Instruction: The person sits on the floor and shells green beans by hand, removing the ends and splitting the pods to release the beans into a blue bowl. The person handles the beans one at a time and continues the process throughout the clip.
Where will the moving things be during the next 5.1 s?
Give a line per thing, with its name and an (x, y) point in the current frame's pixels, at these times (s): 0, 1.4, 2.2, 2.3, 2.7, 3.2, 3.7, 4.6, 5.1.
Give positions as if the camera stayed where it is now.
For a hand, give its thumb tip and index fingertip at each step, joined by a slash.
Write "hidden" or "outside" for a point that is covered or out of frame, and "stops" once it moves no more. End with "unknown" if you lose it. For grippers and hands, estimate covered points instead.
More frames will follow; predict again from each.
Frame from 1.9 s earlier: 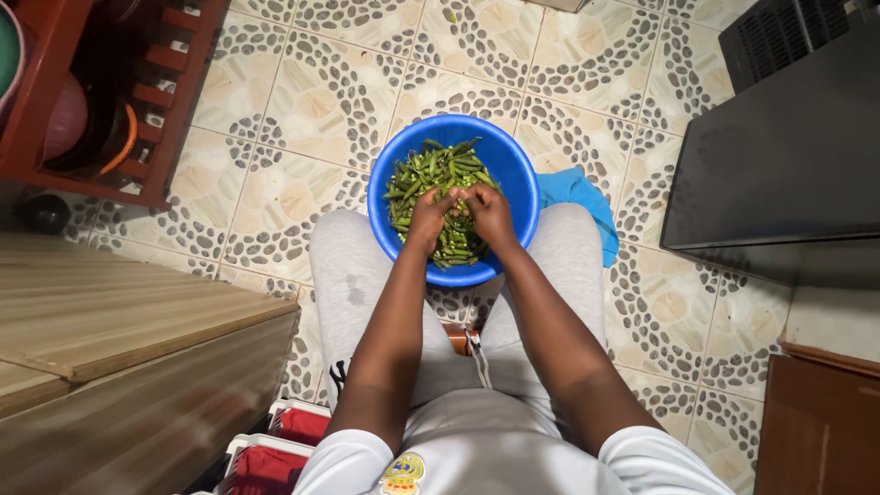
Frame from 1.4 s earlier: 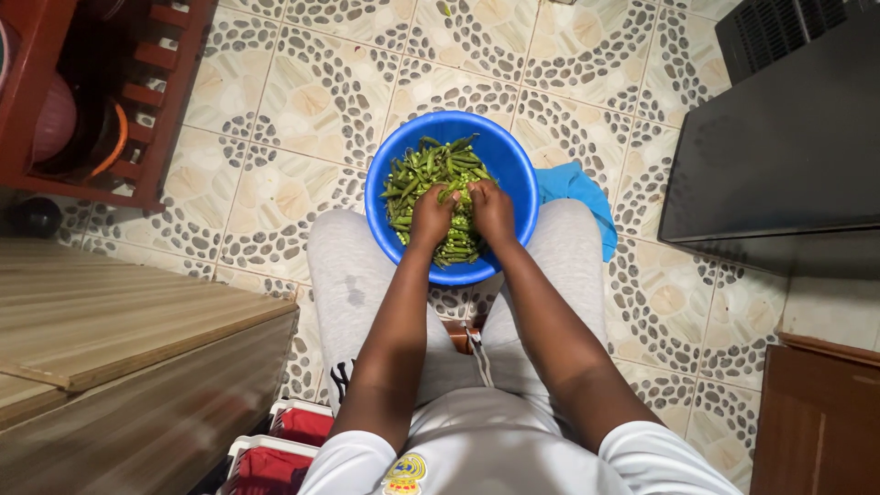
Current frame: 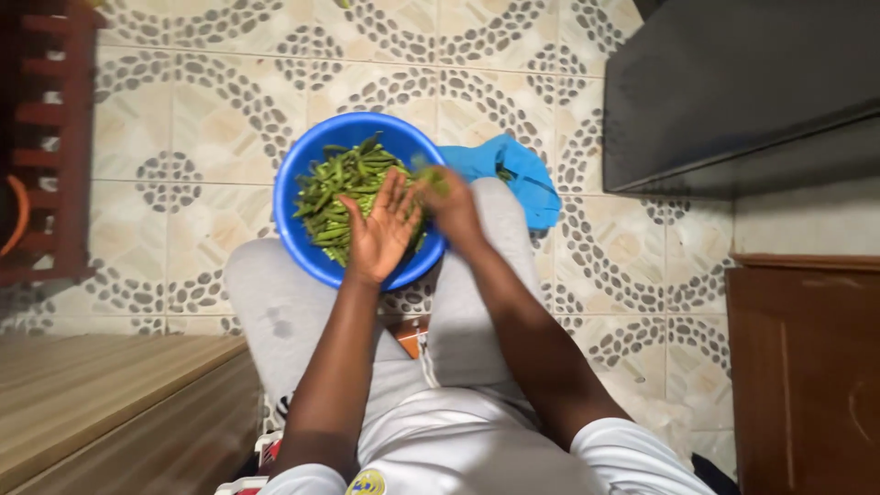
pile of green bean pods: (349, 197) (396, 210) (412, 212) (413, 212) (416, 208) (408, 208) stops
green bean pod: hidden hidden hidden hidden hidden (408, 215) (414, 215) (426, 210) (417, 214)
left hand: (338, 199)/(395, 171) (382, 204)/(342, 184) (385, 195)/(361, 206) (390, 201)/(367, 216) (402, 208)/(389, 211) (393, 201)/(405, 186) (418, 202)/(414, 196) (427, 200)/(424, 195) (413, 207)/(419, 201)
right hand: (416, 184)/(427, 163) (403, 185)/(408, 161) (439, 209)/(458, 193) (423, 211)/(456, 203) (419, 207)/(435, 202) (408, 215)/(413, 202) (415, 217)/(413, 212) (430, 208)/(432, 213) (416, 203)/(424, 214)

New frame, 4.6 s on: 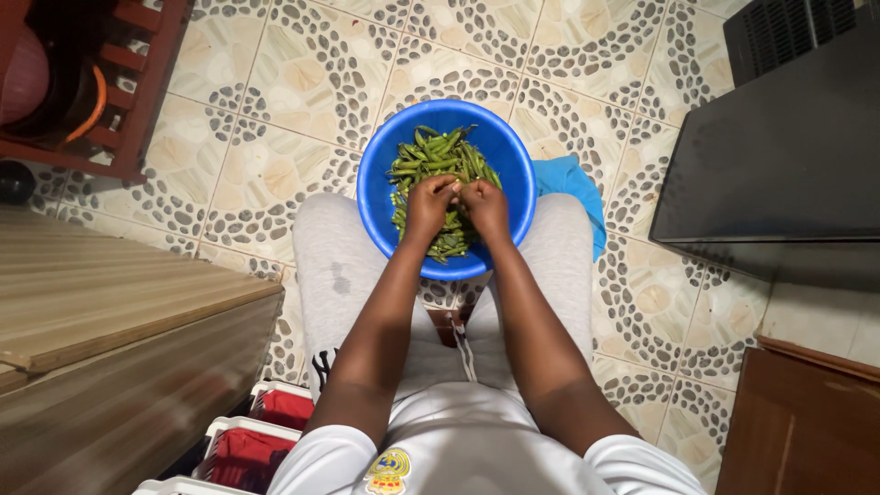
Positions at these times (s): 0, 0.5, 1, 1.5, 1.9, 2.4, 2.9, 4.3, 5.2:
green bean pod: (458, 191) (448, 194) (446, 188) (410, 177) hidden hidden hidden hidden hidden
green bean pod: hidden hidden hidden (442, 218) (467, 196) (455, 192) (443, 197) hidden hidden
left hand: (463, 181)/(460, 175) (445, 186)/(451, 181) (431, 177)/(435, 180) (418, 170)/(421, 169) (468, 193)/(472, 199) (450, 188)/(461, 207) (439, 176)/(438, 175) (462, 184)/(458, 181) (446, 194)/(455, 208)
right hand: (462, 190)/(463, 195) (449, 183)/(454, 195) (455, 196)/(452, 191) (437, 225)/(440, 213) (467, 179)/(478, 183) (457, 183)/(465, 182) (449, 201)/(447, 189) (458, 173)/(465, 164) (451, 179)/(461, 182)

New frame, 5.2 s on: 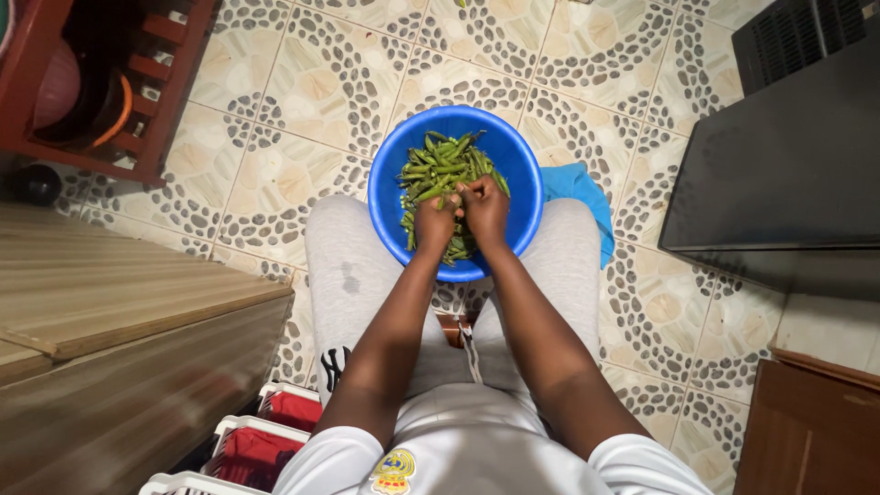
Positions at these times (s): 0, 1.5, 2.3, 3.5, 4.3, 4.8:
left hand: (454, 196)/(463, 210) (476, 203)/(470, 199) (448, 185)/(451, 196) (458, 185)/(456, 174) (452, 189)/(451, 195) (446, 187)/(447, 193)
right hand: (459, 182)/(469, 186) (474, 189)/(477, 183) (458, 181)/(466, 186) (456, 172)/(463, 163) (461, 170)/(459, 178) (457, 181)/(451, 182)

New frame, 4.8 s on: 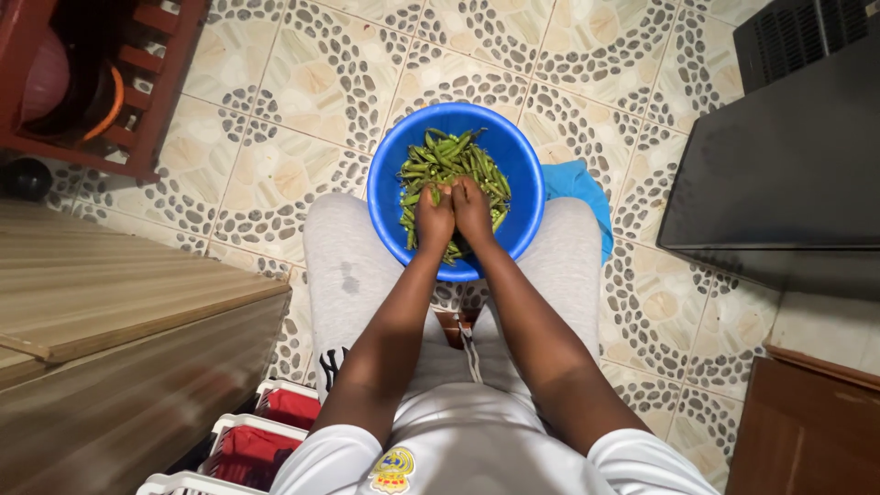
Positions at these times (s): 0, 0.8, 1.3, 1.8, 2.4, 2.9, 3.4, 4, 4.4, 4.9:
green bean pod: hidden hidden hidden (474, 174) (458, 185) (458, 190) (452, 186) (439, 188) hidden hidden
green bean pod: hidden hidden hidden hidden hidden hidden hidden hidden (463, 195) (451, 180)
handful of empty green pods: (435, 195) (408, 181) (415, 180) (411, 177) (440, 193) (436, 195) (433, 193) (417, 185) (390, 180) (422, 184)
left hand: (446, 186)/(447, 192) (424, 167)/(419, 170) (432, 169)/(423, 166) (429, 164)/(427, 173) (468, 191)/(463, 186) (460, 193)/(455, 192) (455, 185)/(452, 188) (443, 172)/(440, 179) (403, 156)/(399, 166) (443, 177)/(442, 175)
right hand: (457, 180)/(450, 181) (443, 205)/(435, 210) (445, 192)/(442, 200) (469, 176)/(471, 165) (463, 178)/(465, 170) (459, 176)/(463, 177) (456, 174)/(463, 167) (444, 184)/(439, 192) (461, 196)/(458, 183) (458, 182)/(458, 176)

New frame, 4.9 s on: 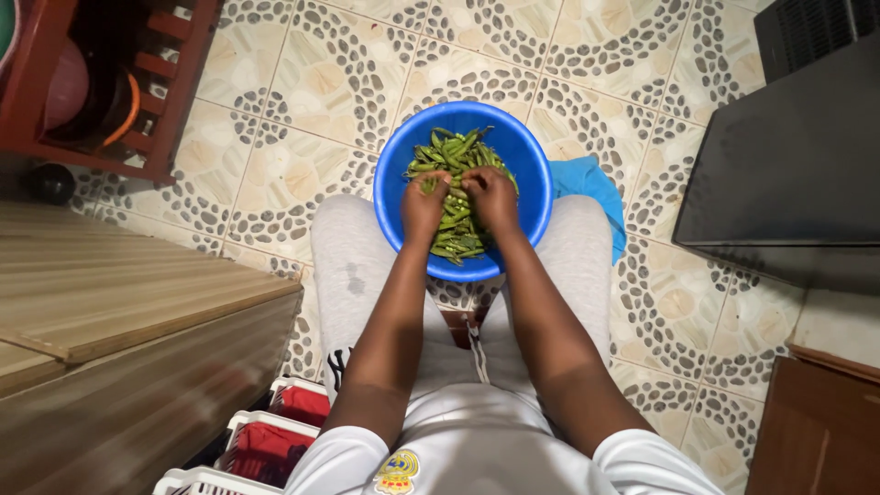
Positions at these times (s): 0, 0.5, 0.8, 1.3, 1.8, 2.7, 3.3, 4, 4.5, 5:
handful of empty green pods: (428, 184) (444, 192) (446, 196) (445, 198) (441, 197) (438, 197) (430, 183) (411, 180) (431, 188) (446, 194)
left hand: (449, 176)/(447, 175) (470, 189)/(467, 186) (468, 193)/(469, 191) (467, 194)/(466, 194) (464, 187)/(464, 188) (451, 185)/(453, 188) (446, 173)/(442, 171) (419, 158)/(430, 168) (448, 182)/(442, 181) (469, 193)/(464, 191)

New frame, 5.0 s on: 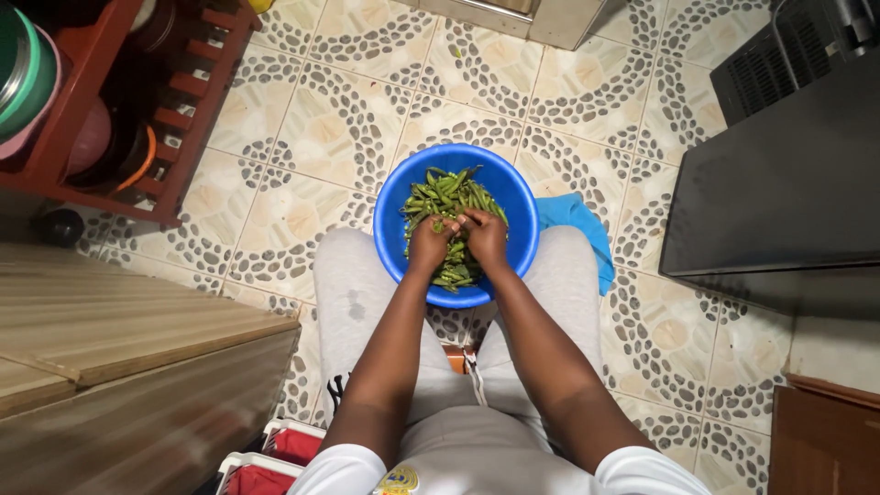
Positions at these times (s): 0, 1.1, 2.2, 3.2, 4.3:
handful of empty green pods: (439, 226) (428, 213) (410, 202) (437, 220) (432, 213)
left hand: (459, 224)/(455, 223) (446, 201)/(441, 201) (428, 192)/(411, 191) (453, 212)/(452, 219) (443, 202)/(438, 204)
right hand: (458, 213)/(463, 207) (452, 223)/(448, 211) (448, 194)/(448, 191) (456, 197)/(454, 201) (450, 214)/(453, 213)

